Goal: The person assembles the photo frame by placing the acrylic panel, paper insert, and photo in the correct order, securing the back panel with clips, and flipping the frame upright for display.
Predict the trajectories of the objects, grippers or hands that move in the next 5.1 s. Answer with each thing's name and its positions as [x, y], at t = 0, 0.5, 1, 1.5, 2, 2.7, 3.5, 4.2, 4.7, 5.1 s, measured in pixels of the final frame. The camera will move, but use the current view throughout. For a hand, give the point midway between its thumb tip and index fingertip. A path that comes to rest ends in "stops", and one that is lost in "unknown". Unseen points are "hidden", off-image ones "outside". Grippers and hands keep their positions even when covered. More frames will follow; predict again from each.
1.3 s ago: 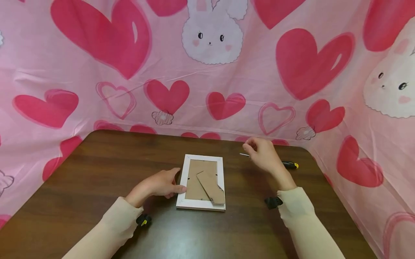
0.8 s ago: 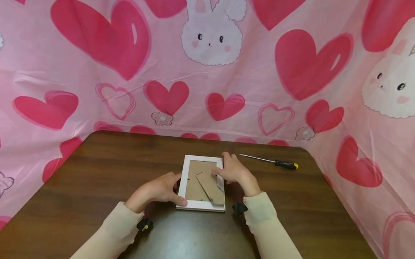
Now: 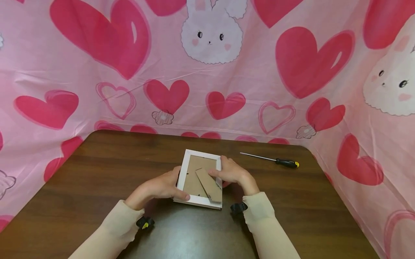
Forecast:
white photo frame: [200, 178] [200, 173] [198, 168] [195, 166] [199, 166] [207, 169] [215, 174] [214, 177] [213, 179] [211, 180]
left hand: [187, 186] [186, 175] [185, 167] [188, 162] [199, 167] [212, 181] [213, 188] [201, 189] [199, 190] [194, 188]
right hand: [213, 168] [217, 157] [218, 147] [218, 145] [220, 141] [226, 138] [230, 147] [230, 152] [228, 157] [225, 160]

